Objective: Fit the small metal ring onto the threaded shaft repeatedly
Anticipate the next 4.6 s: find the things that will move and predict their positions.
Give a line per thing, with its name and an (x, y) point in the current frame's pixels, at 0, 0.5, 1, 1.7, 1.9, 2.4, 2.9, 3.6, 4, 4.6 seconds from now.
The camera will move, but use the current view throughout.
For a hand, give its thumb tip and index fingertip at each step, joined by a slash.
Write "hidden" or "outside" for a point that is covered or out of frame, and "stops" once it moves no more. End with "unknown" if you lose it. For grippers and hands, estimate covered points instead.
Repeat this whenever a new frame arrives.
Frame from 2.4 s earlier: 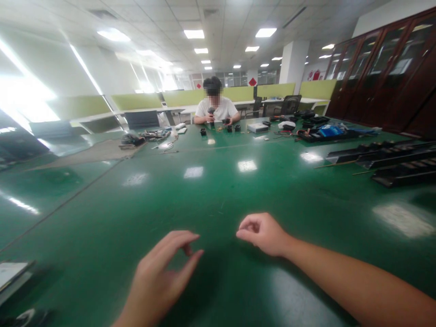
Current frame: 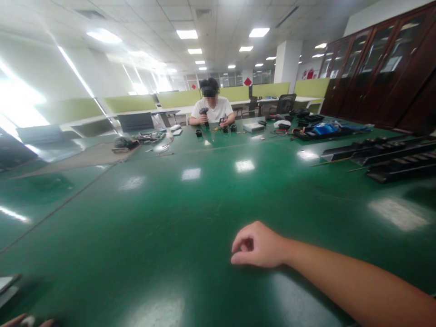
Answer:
threaded metal shaft with silver collar: hidden (218, 217) (231, 225) stops
right hand: (231, 265)/(233, 257) (245, 223)/(241, 215) (244, 228)/(240, 214) (244, 233)/(238, 220) (243, 233)/(239, 221) (246, 234)/(240, 222) (244, 232)/(240, 224) (241, 233)/(239, 228) stops

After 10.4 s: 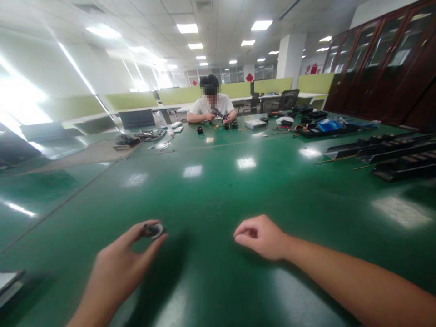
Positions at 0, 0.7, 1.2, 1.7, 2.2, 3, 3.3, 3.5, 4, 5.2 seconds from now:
threaded metal shaft with silver collar: hidden (235, 232) (234, 231) (232, 229) (231, 224) (230, 226) (230, 226) (230, 226) (230, 223) (233, 227)
right hand: (237, 239)/(235, 239) (244, 236)/(234, 221) (244, 238)/(234, 223) (244, 230)/(234, 222) (241, 227)/(233, 225) (240, 230)/(233, 228) (240, 229)/(233, 228) (240, 229)/(233, 230) (239, 230)/(237, 235) (240, 235)/(238, 225)

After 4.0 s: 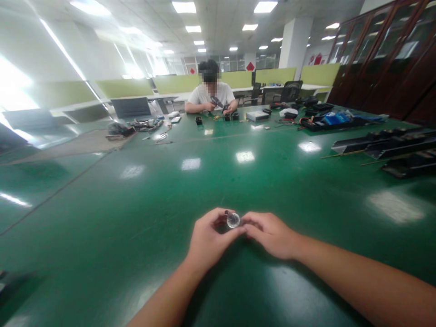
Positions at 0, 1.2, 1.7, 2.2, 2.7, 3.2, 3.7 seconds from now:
left hand: (245, 229)/(237, 219) (237, 227)/(239, 220) (237, 230)/(240, 222) (236, 230)/(240, 222) (237, 229)/(237, 222) (234, 227)/(235, 219) (232, 223)/(231, 218)
right hand: (244, 228)/(240, 232) (245, 233)/(242, 222) (245, 232)/(242, 227) (245, 233)/(242, 228) (245, 231)/(243, 227) stops

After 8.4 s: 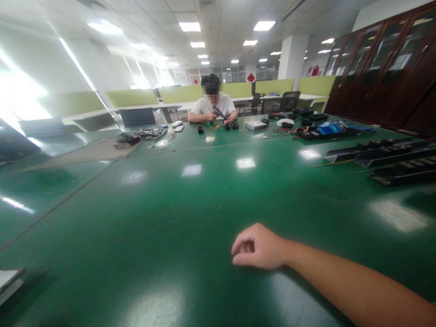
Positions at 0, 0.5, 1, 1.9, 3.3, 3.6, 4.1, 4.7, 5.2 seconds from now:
right hand: (232, 266)/(232, 258) (233, 267)/(232, 259) (234, 250)/(233, 244) (238, 238)/(239, 231) (238, 243)/(233, 229) (239, 243)/(234, 228) (240, 243)/(234, 227) (241, 237)/(239, 217) (241, 236)/(238, 223)

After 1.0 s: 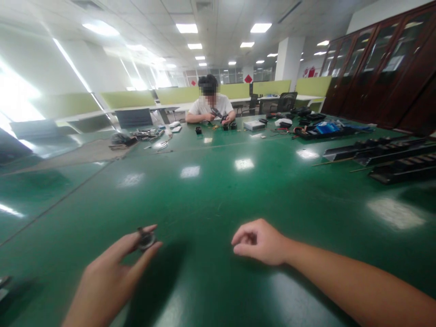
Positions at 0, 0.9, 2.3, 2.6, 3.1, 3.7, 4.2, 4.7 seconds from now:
right hand: (234, 252)/(233, 245) (238, 240)/(239, 232) (238, 244)/(233, 231) (239, 245)/(234, 229) (240, 244)/(234, 228) (241, 239)/(238, 218) (242, 237)/(238, 224) (241, 236)/(238, 227)

